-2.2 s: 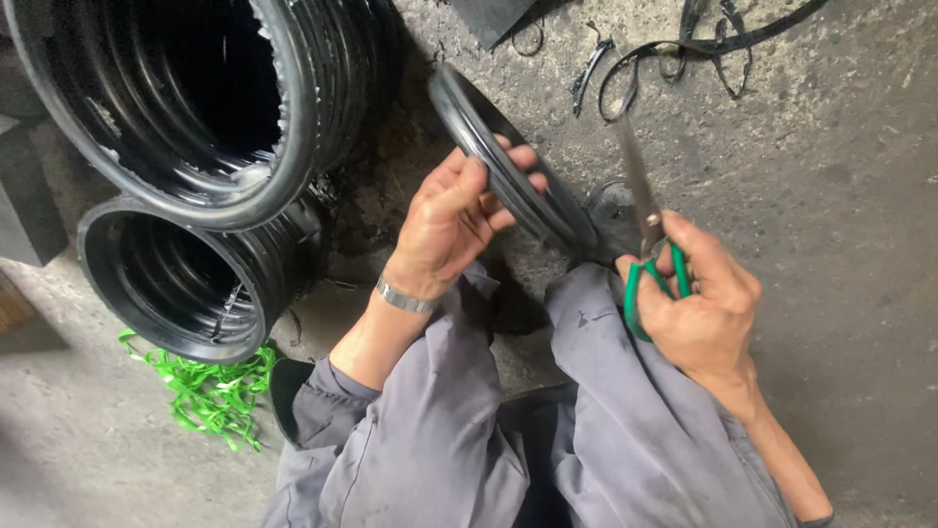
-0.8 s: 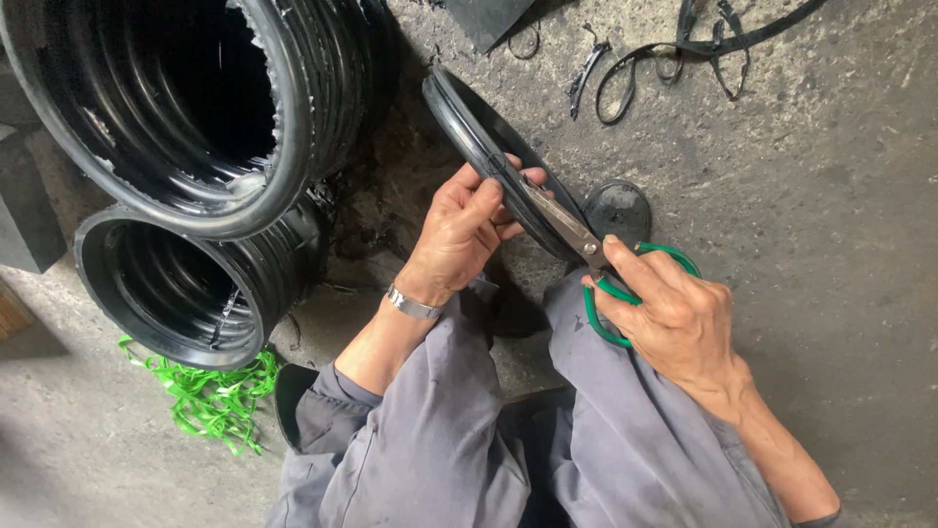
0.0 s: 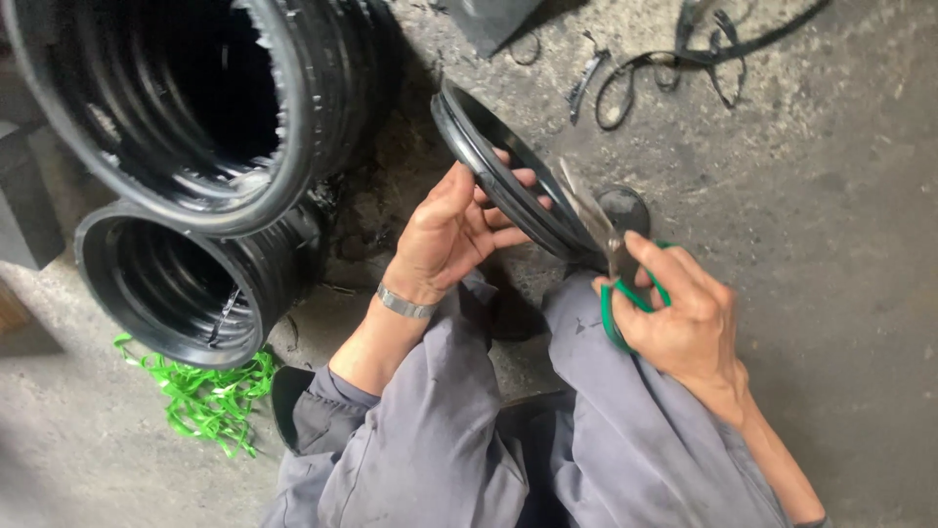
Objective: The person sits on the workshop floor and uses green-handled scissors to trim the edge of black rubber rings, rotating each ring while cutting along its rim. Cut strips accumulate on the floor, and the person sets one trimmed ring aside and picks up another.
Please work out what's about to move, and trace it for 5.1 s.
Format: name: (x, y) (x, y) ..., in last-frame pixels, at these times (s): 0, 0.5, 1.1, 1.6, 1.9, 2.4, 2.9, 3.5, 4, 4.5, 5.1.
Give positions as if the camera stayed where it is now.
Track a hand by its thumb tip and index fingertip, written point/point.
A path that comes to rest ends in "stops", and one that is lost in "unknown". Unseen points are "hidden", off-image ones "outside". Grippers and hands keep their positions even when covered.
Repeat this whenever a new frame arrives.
black rubber ring: (516, 172) (492, 142) (497, 145) (512, 156) (502, 150) (504, 154) (516, 164) (494, 154) (508, 164) stops
green-handled scissors: (613, 246) (598, 259) (593, 254) (600, 238) (603, 253) (594, 252) (595, 238) (599, 259) (597, 254) (596, 256) (641, 235)
left hand: (474, 180)/(505, 150) (462, 162)/(493, 145) (484, 177)/(512, 163) (527, 212)/(546, 193) (495, 186)/(506, 150) (509, 196)/(521, 167) (546, 237)/(558, 205) (493, 187)/(511, 156) (527, 210)/(541, 181) (543, 225)/(557, 204) (480, 172)/(508, 149)
right hand: (604, 283)/(631, 234) (595, 293)/(604, 272) (592, 290)/(602, 260) (592, 271)/(615, 227) (596, 288)/(618, 241) (594, 290)/(602, 263) (590, 278)/(601, 249) (596, 294)/(612, 247) (592, 294)/(599, 264) (590, 295)/(603, 257) (615, 270)/(650, 225)

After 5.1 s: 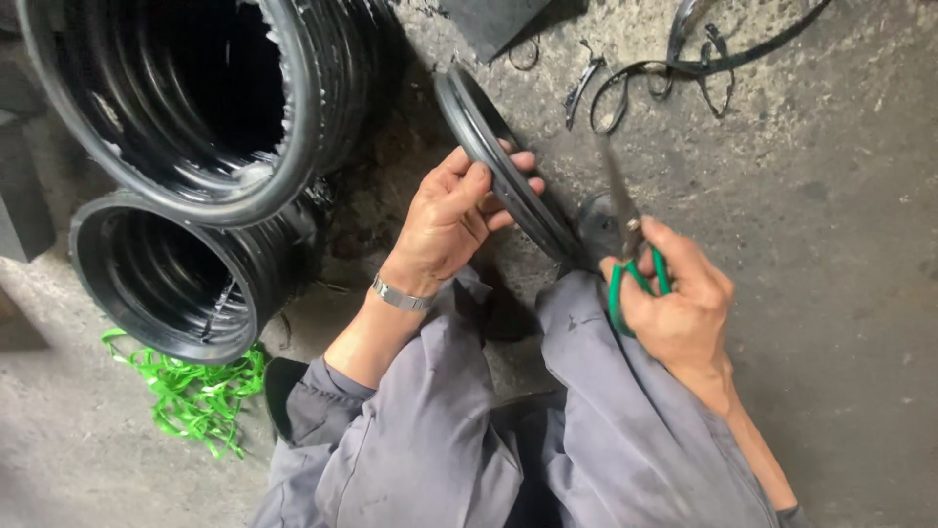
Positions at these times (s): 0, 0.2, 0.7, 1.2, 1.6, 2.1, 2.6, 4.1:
black rubber ring: (510, 164) (498, 161) (497, 162) (506, 170) (524, 183) (496, 170) (489, 173) (546, 240)
green-handled scissors: (632, 233) (593, 257) (589, 255) (587, 255) (587, 242) (613, 253) (584, 261) hidden
left hand: (479, 169)/(506, 148) (472, 166)/(494, 145) (484, 176)/(505, 156) (514, 201)/(530, 181) (558, 264)/(576, 243) (480, 180)/(507, 162) (482, 187)/(505, 165) (537, 221)/(556, 223)
right hand: (606, 267)/(641, 224) (585, 291)/(605, 242) (587, 292)/(595, 263) (582, 296)/(589, 274) (584, 283)/(599, 238) (598, 278)/(627, 234) (581, 299)/(591, 255) unknown

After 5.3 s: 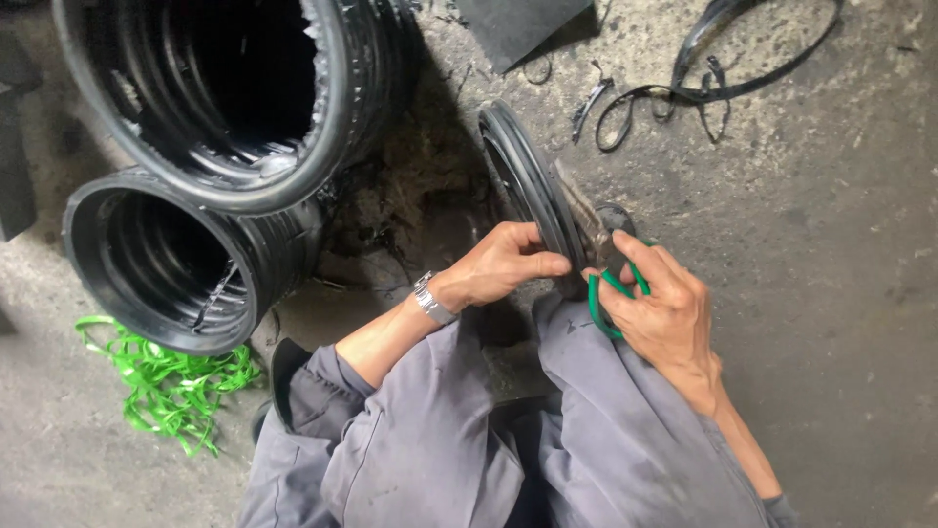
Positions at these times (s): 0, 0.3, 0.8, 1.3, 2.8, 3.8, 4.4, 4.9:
black rubber ring: (533, 194) (524, 187) (481, 177) (475, 172) (494, 177) (509, 190) (557, 203) (576, 223)
green-handled scissors: (604, 243) (597, 251) (614, 241) (578, 252) (566, 255) (639, 198) (615, 220) (662, 211)
left hand: (563, 259)/(577, 249) (549, 255)/(562, 232) (485, 198)/(492, 176) (417, 152)/(465, 163) (462, 184)/(503, 183) (494, 200)/(530, 199) (569, 260)/(568, 267) (522, 210)/(508, 187)
right hand: (592, 275)/(614, 235) (580, 277)/(605, 231) (589, 278)/(618, 237) (572, 284)/(589, 235) (564, 295)/(576, 247) (606, 233)/(635, 197) (582, 268)/(614, 217) (624, 248)/(648, 203)

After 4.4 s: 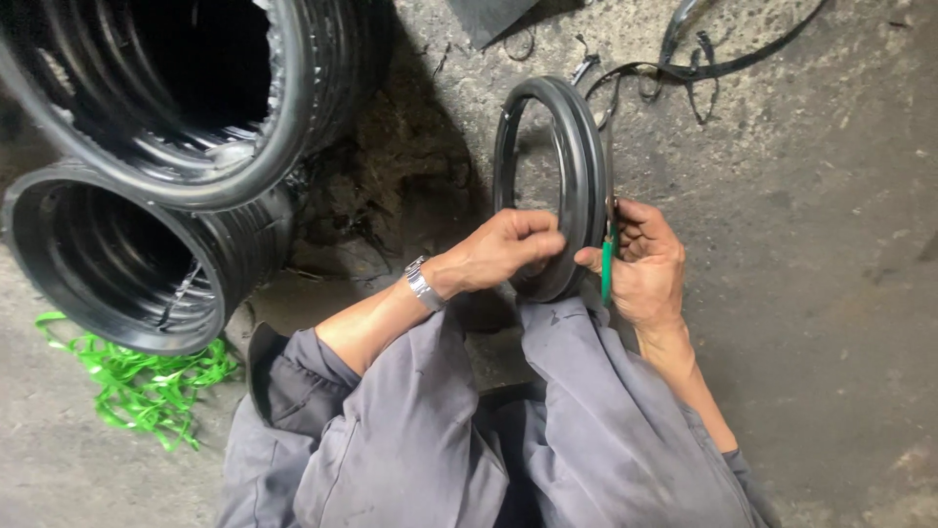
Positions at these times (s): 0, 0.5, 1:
black rubber ring: (548, 188) (568, 207) (578, 204)
green-handled scissors: (610, 205) (658, 194) (703, 191)
left hand: (562, 248)/(560, 255) (511, 193)/(496, 168) (488, 191)/(485, 159)
right hand: (575, 257)/(608, 201) (619, 234)/(643, 185) (696, 230)/(667, 212)

